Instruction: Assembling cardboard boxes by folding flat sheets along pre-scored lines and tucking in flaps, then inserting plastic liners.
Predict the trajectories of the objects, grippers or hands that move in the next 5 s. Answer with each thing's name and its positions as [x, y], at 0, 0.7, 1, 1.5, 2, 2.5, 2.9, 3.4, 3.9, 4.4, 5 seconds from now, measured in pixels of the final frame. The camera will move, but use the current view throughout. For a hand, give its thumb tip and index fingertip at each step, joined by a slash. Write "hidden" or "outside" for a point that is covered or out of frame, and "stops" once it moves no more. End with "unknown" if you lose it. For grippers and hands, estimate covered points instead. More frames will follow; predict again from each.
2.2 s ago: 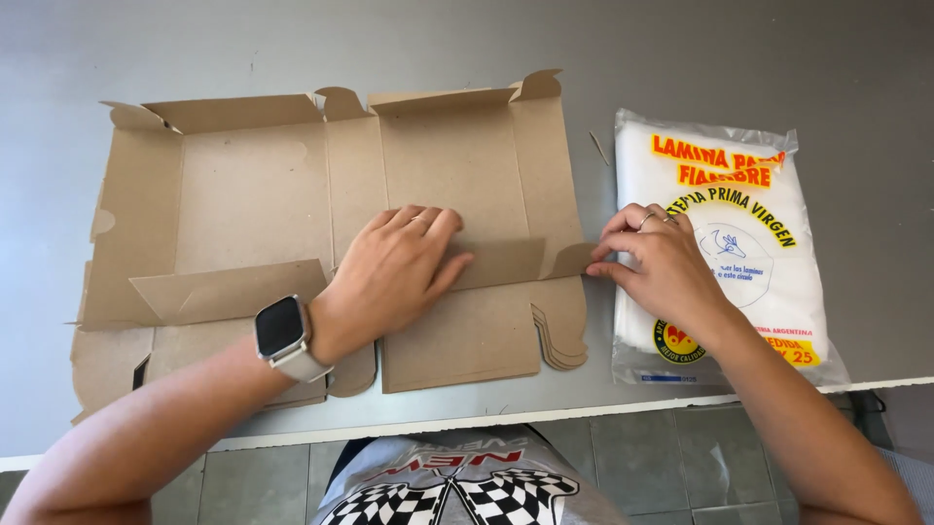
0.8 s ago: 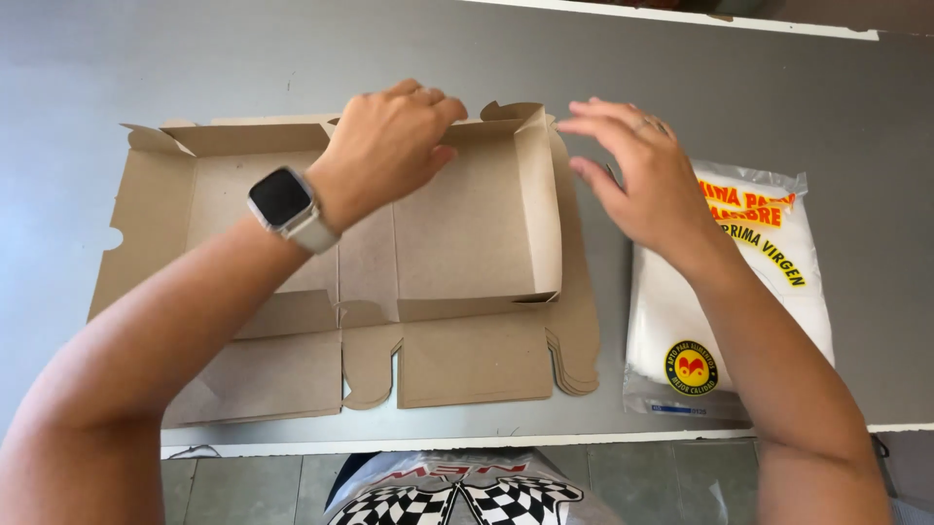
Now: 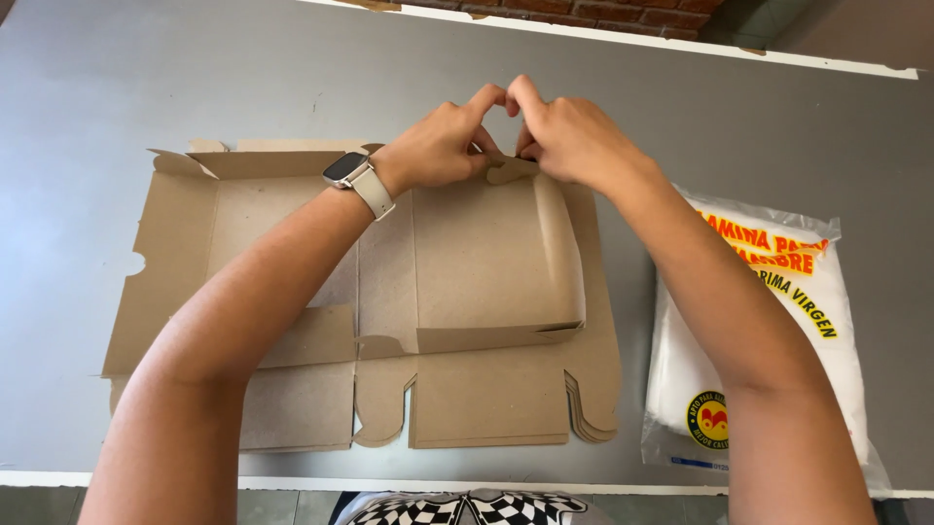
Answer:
brown cardboard box with hinged lid: [382, 255] [388, 260] [367, 254] [340, 260] [350, 261] [342, 259] [355, 257] [385, 266] [372, 270] [376, 273] [393, 271]
left hand: [476, 159]/[507, 120] [311, 246]/[346, 229] [76, 363]/[153, 325] [151, 352]/[130, 361] [165, 339]/[140, 353] [186, 348]/[167, 364] [193, 364]/[163, 360] [217, 169]/[218, 156] [194, 153]/[206, 156] [197, 154]/[219, 156] [230, 158]/[223, 169]
right hand: [539, 149]/[521, 119] [481, 210]/[476, 187] [313, 353]/[304, 313] [275, 335]/[274, 330] [285, 360]/[278, 346] [272, 368]/[277, 308] [277, 373]/[287, 323] [294, 171]/[291, 161] [274, 177]/[284, 183] [285, 172]/[285, 173] [327, 179]/[330, 176]

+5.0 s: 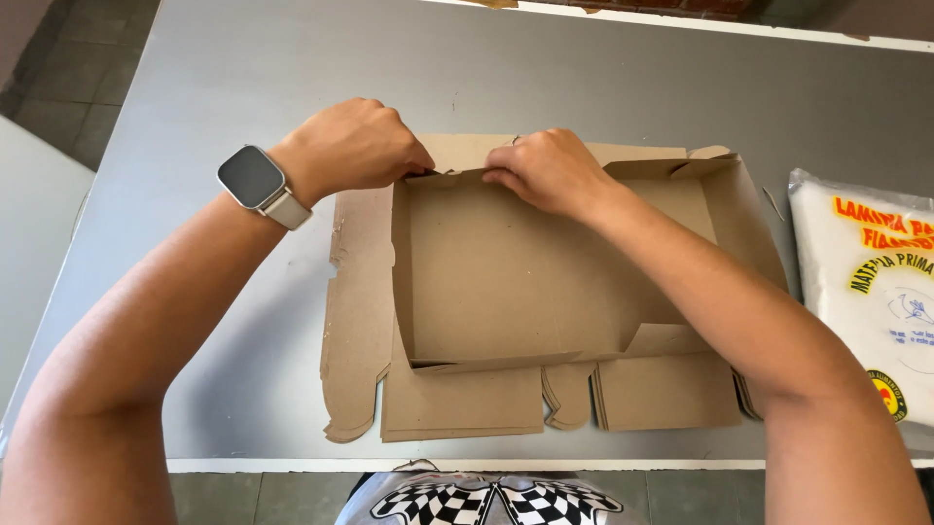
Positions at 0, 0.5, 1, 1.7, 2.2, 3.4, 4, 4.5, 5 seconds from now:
brown cardboard box with hinged lid: [569, 262] [570, 259] [569, 252] [569, 230] [572, 216] [575, 207] [596, 201] [555, 202] [534, 200]
left hand: [408, 159]/[399, 169] [352, 114]/[398, 118] [586, 346]/[599, 352] [531, 316]/[529, 301] [548, 294]/[538, 300] [475, 235]/[474, 220] [529, 391]/[514, 320] [554, 282]/[538, 290] [562, 282]/[543, 283]
right hand: [495, 176]/[494, 173] [527, 177]/[516, 144] [677, 306]/[671, 287] [676, 328]/[672, 323] [676, 318]/[672, 317] [714, 301]/[691, 258] [709, 272]/[706, 261] [625, 264]/[631, 263] [609, 270]/[615, 272]

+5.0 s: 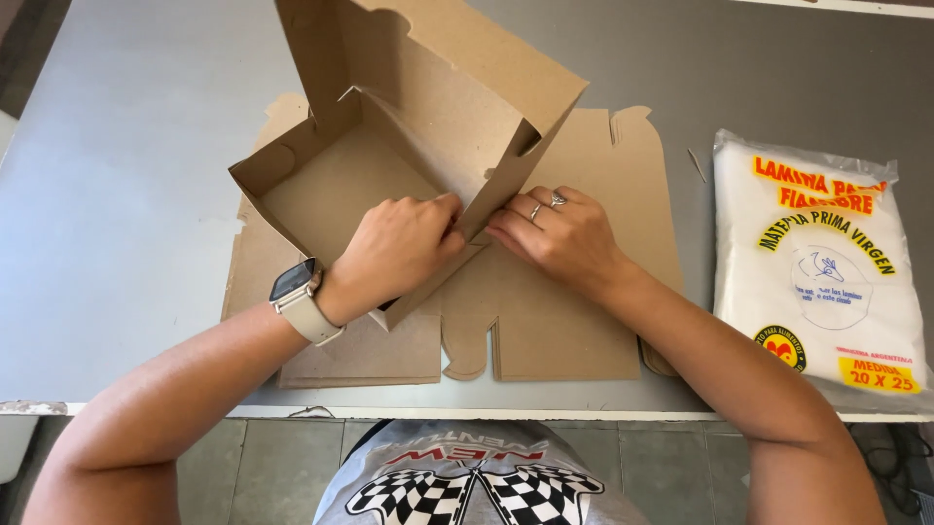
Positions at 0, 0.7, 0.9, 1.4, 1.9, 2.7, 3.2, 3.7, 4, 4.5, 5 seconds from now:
brown cardboard box with hinged lid: [409, 146] [414, 152] [406, 145] [484, 145] [514, 157] [535, 125] stops
translucent plastic liner sheet: hidden hidden hidden hidden hidden [612, 354] [502, 273] [517, 238] [515, 222] [528, 249] [533, 262]
left hand: [455, 233]/[440, 236] [436, 312]/[424, 254] [410, 304]/[419, 291] [474, 284]/[517, 283] [554, 316]/[564, 287] [536, 381]/[496, 157] [489, 247]/[372, 136] [473, 247]/[395, 97] [360, 136]/[410, 139] [504, 330]/[517, 225] [454, 364]/[506, 303]
right hand: [493, 219]/[503, 222] [514, 199]/[527, 202] [556, 187]/[547, 183] [825, 253]/[805, 243] [807, 258]/[831, 201] [651, 280]/[664, 265] [528, 472]/[612, 268] [605, 270]/[661, 196] [651, 212]/[646, 241] [627, 217]/[607, 208] [646, 208]/[649, 213]

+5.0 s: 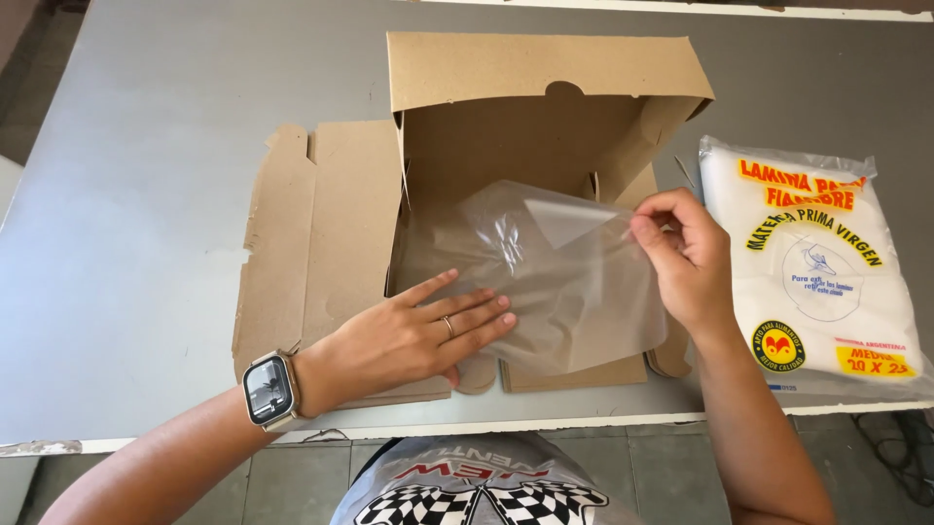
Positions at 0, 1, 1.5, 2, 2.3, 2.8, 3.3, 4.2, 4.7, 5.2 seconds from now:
brown cardboard box with hinged lid: [525, 153] [525, 153] [525, 153] [525, 153] [525, 153] [525, 153] [511, 166] [501, 244] [506, 247] [683, 136]
translucent plastic liner sheet: [533, 277] [512, 241] [519, 251] [505, 243] [500, 247] [508, 240] [508, 240] hidden hidden hidden
left hand: [461, 380]/[509, 318] [404, 275]/[424, 265] [458, 261]/[485, 240] [486, 274]/[492, 218] [483, 279]/[488, 219] [477, 202]/[463, 172] [353, 160]/[404, 84] [357, 277]/[431, 243] [423, 316]/[407, 239] [595, 249]/[619, 164]
right hand: [636, 218]/[640, 223] [608, 230]/[638, 236] [588, 235]/[574, 214] [527, 268]/[522, 258] [535, 318]/[512, 222] [645, 178]/[681, 144] [671, 146]/[683, 80] [619, 275]/[581, 282] [615, 313]/[603, 266] [741, 245]/[770, 188]

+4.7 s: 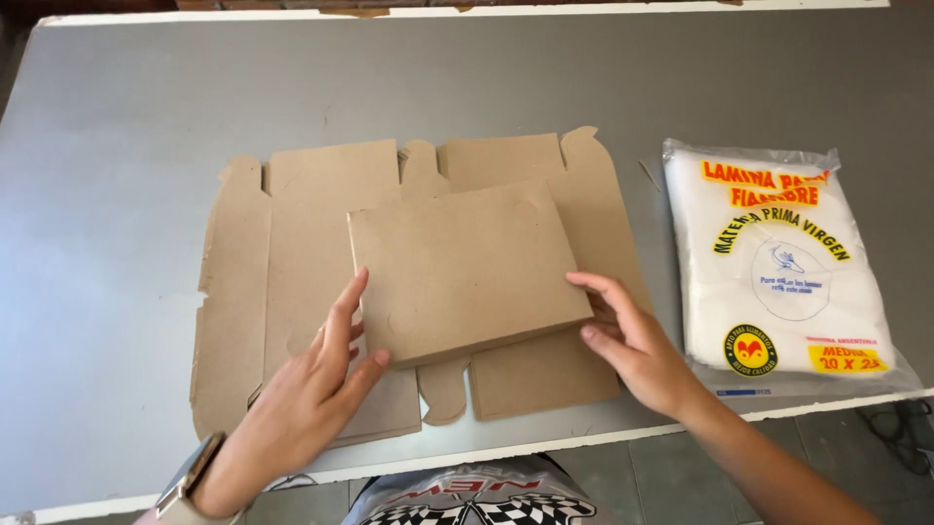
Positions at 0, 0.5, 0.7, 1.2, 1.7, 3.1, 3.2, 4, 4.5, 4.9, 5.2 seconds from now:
brown cardboard box with hinged lid: [467, 271] [646, 146] [724, 81] [691, 58] [689, 72] stops
flat die-cut cardboard sheet: [336, 277] [336, 277] [336, 277] [336, 277] [336, 277] [451, 278] [451, 277] [459, 274] [452, 274] [442, 274] [444, 275]
left hand: [381, 353]/[362, 272] [555, 269]/[574, 181] [622, 185]/[652, 111] [625, 110]/[650, 59] [543, 261]/[548, 195] [395, 347]/[398, 261] [396, 345]/[397, 257] [296, 255]/[236, 198] [255, 195]/[229, 148] [220, 233]/[192, 160] [241, 258]/[204, 176]
right hand: [583, 330]/[569, 282] [703, 256]/[729, 196] [761, 171]/[788, 122] [719, 118]/[747, 73] [643, 236]/[636, 202] [491, 159]/[521, 111] [494, 157]/[523, 109] [513, 330]/[523, 248] stops

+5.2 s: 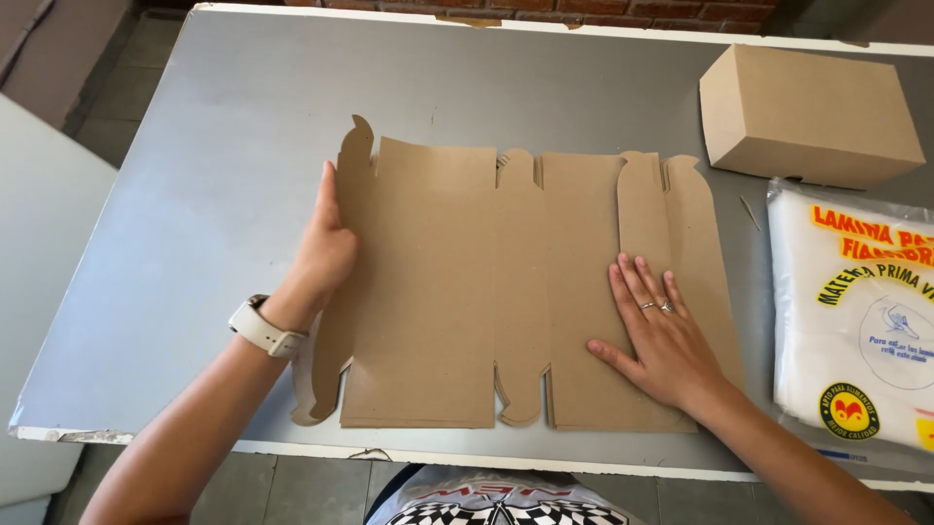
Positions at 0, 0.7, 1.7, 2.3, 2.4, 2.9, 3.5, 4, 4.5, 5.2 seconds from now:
flat die-cut cardboard sheet: [504, 284] [515, 284] [517, 285] [520, 288] [521, 285] [548, 276] [496, 273] [482, 283] [477, 269] [478, 282]
left hand: [346, 242]/[325, 162] [464, 236]/[446, 185] [461, 266]/[430, 199] [338, 283]/[379, 217] [337, 297]/[351, 223] [412, 343]/[435, 255] [398, 369]/[421, 220] [429, 333]/[432, 246] [439, 322]/[437, 235] [442, 317]/[433, 231]
right hand: [587, 349]/[609, 271] [585, 349]/[614, 268] [589, 342]/[615, 268] [718, 315]/[718, 255] [755, 301]/[755, 254] [791, 271]/[773, 223] [421, 346]/[457, 285] [482, 202]/[490, 161] [484, 366]/[438, 305] [498, 288]/[483, 230]

